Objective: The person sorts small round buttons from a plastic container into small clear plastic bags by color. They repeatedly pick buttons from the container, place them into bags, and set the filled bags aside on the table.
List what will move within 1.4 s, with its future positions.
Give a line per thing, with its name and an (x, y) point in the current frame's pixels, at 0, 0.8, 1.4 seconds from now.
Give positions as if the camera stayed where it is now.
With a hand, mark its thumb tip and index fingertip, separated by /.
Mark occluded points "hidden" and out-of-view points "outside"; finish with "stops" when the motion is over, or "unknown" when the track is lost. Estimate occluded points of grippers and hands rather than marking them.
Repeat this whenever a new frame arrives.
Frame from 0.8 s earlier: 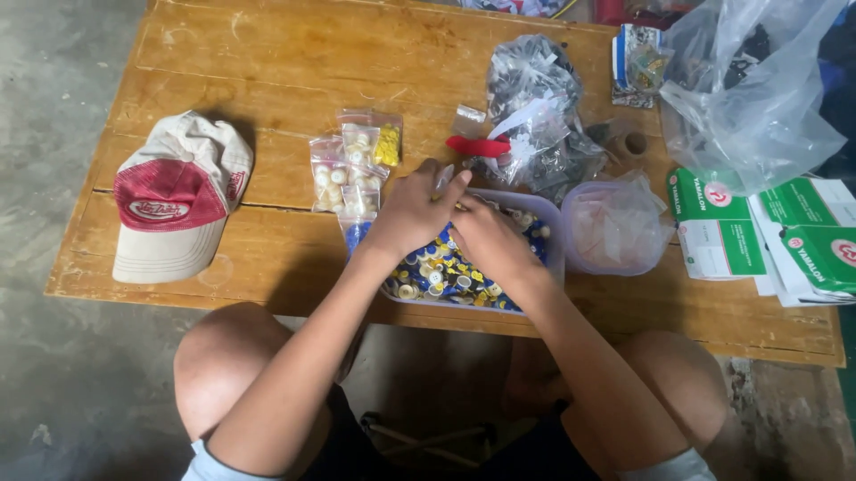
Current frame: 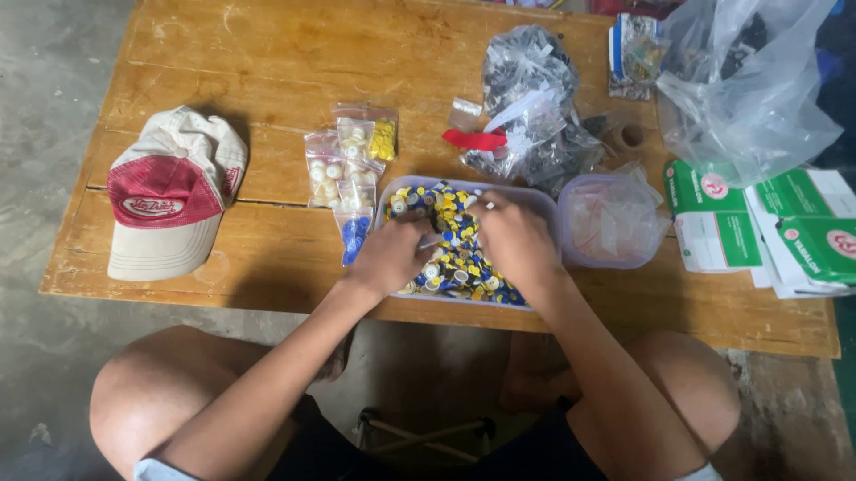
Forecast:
small clear plastic bag: (429, 240) (426, 212) (428, 214)
left hand: (432, 249)/(434, 242) (437, 219)/(435, 210) (442, 213)/(447, 204)
right hand: (479, 228)/(469, 219) (449, 229)/(445, 208) (466, 223)/(458, 204)

